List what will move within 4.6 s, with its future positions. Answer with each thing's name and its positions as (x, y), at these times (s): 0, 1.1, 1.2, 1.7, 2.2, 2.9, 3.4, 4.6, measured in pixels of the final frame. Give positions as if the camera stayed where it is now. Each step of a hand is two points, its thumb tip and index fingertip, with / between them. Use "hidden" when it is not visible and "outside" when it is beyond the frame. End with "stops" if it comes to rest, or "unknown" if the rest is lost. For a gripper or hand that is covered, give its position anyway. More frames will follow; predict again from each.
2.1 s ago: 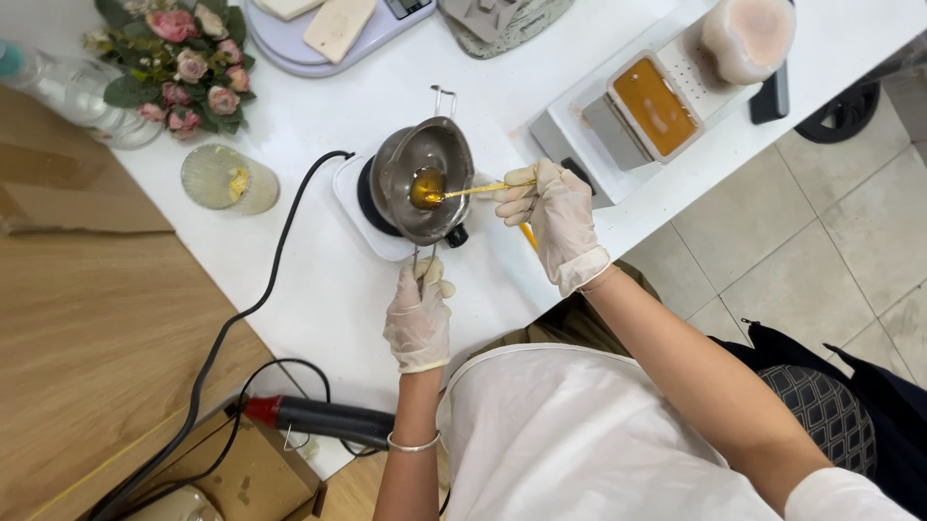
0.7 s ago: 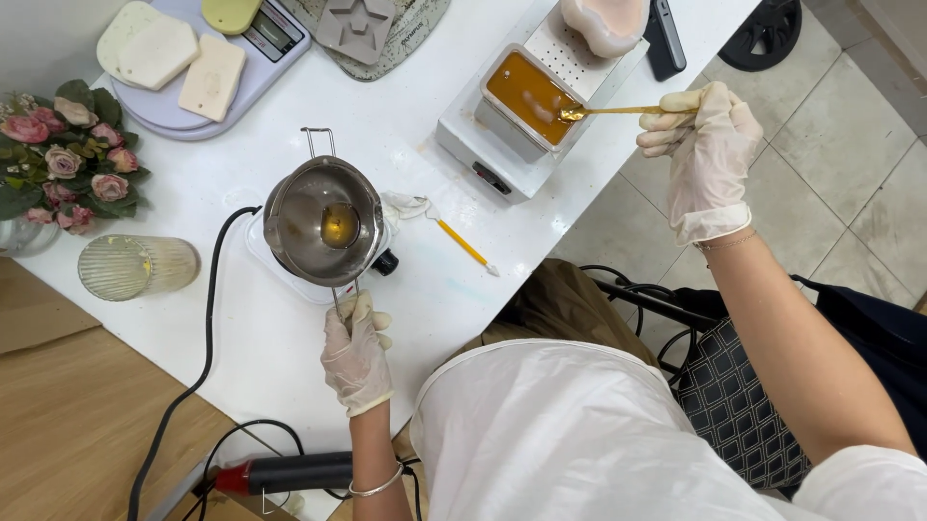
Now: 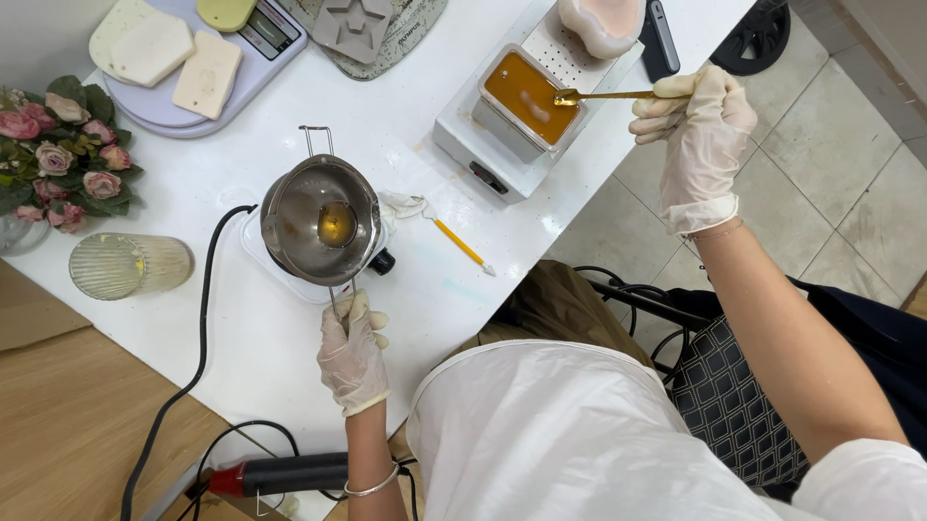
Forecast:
long gold spoon: (620, 95) (630, 95) (629, 96) (631, 94) (367, 212) (366, 212) (393, 188) (602, 120)
right hand: (717, 64)/(671, 92) (715, 77)/(682, 102) (713, 77)/(681, 103) (715, 76)/(683, 101) (429, 179)/(406, 195) (411, 175)/(394, 203) (457, 144)/(433, 171) (693, 90)/(650, 116)

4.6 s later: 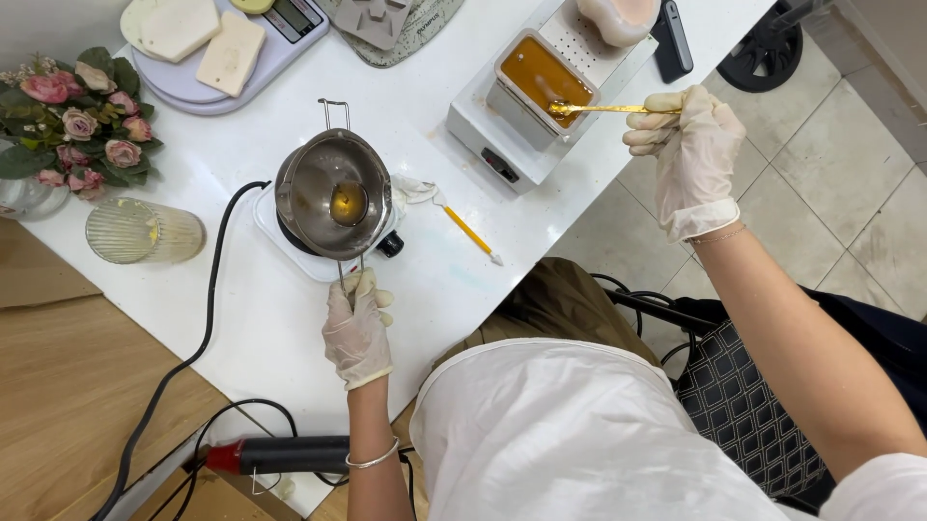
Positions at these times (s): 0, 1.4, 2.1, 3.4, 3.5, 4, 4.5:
long gold spoon: (613, 109) (624, 72) (631, 76) (386, 197) (379, 204) (377, 194) (389, 178)
right hand: (703, 80)/(660, 105) (721, 47)/(674, 75) (722, 52)/(681, 77) (443, 159)/(421, 184) (432, 165)/(411, 191) (427, 158)/(407, 181) (448, 140)/(428, 165)

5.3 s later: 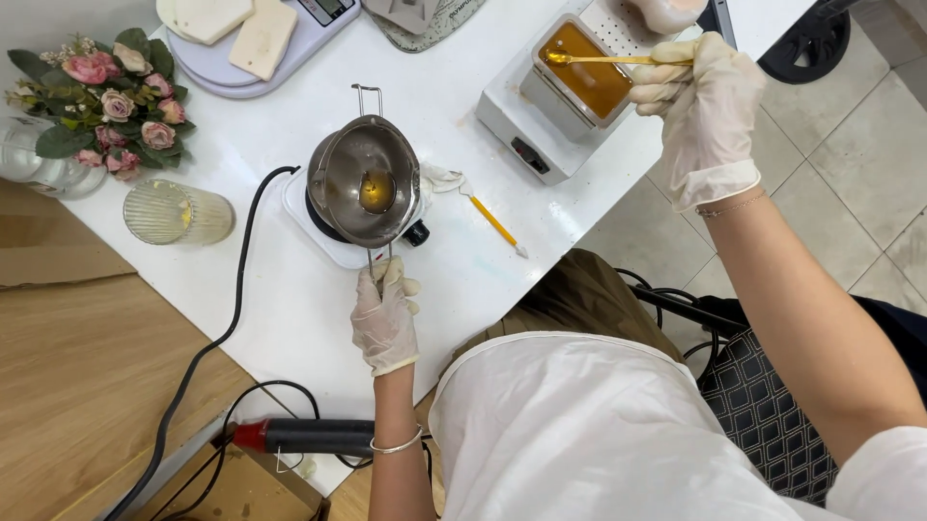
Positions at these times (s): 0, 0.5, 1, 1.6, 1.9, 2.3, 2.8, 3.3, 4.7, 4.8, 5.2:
long gold spoon: (616, 59) (624, 60) (637, 65) (644, 57) (650, 57) (439, 173) (400, 201) (401, 197) (566, 91) (593, 80) (626, 73)
right hand: (709, 37)/(675, 63) (724, 28)/(677, 55) (743, 33)/(688, 61) (745, 33)/(699, 54) (736, 51)/(694, 73) (516, 137)/(484, 164) (445, 168)/(424, 191) (451, 166)/(432, 186) (668, 61)/(627, 83) (690, 59)/(651, 76) (722, 51)/(678, 74)

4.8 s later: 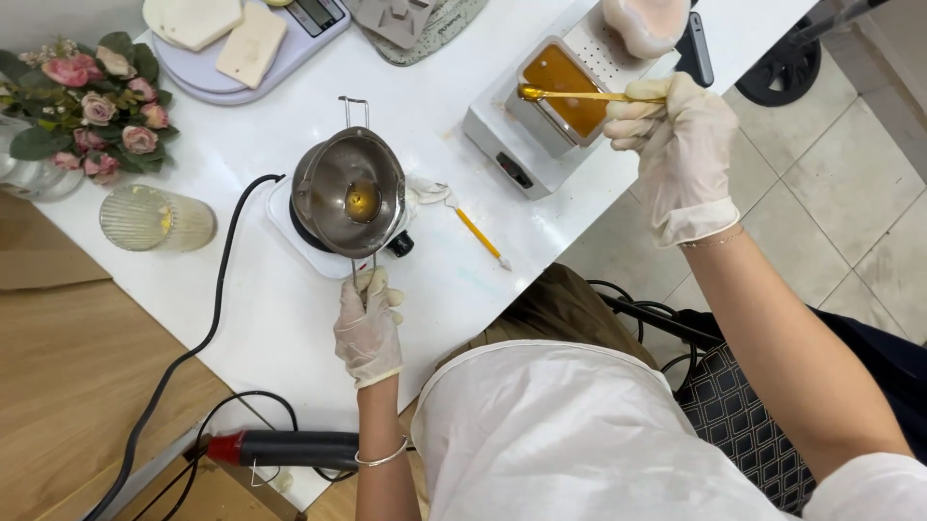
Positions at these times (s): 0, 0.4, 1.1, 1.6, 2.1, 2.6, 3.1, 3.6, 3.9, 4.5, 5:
long gold spoon: (587, 95) (616, 90) (636, 89) (630, 90) (433, 196) (386, 218) (386, 220) (387, 212) (389, 216) (448, 170) (615, 107)
right hand: (678, 79)/(641, 94) (707, 73)/(666, 93) (726, 77)/(685, 94) (717, 78)/(678, 96) (510, 191)/(476, 201) (440, 199)/(418, 214) (442, 194)/(425, 212) (442, 186)/(425, 202) (441, 181)/(423, 202) (522, 136)/(492, 159) (704, 98)/(662, 108)

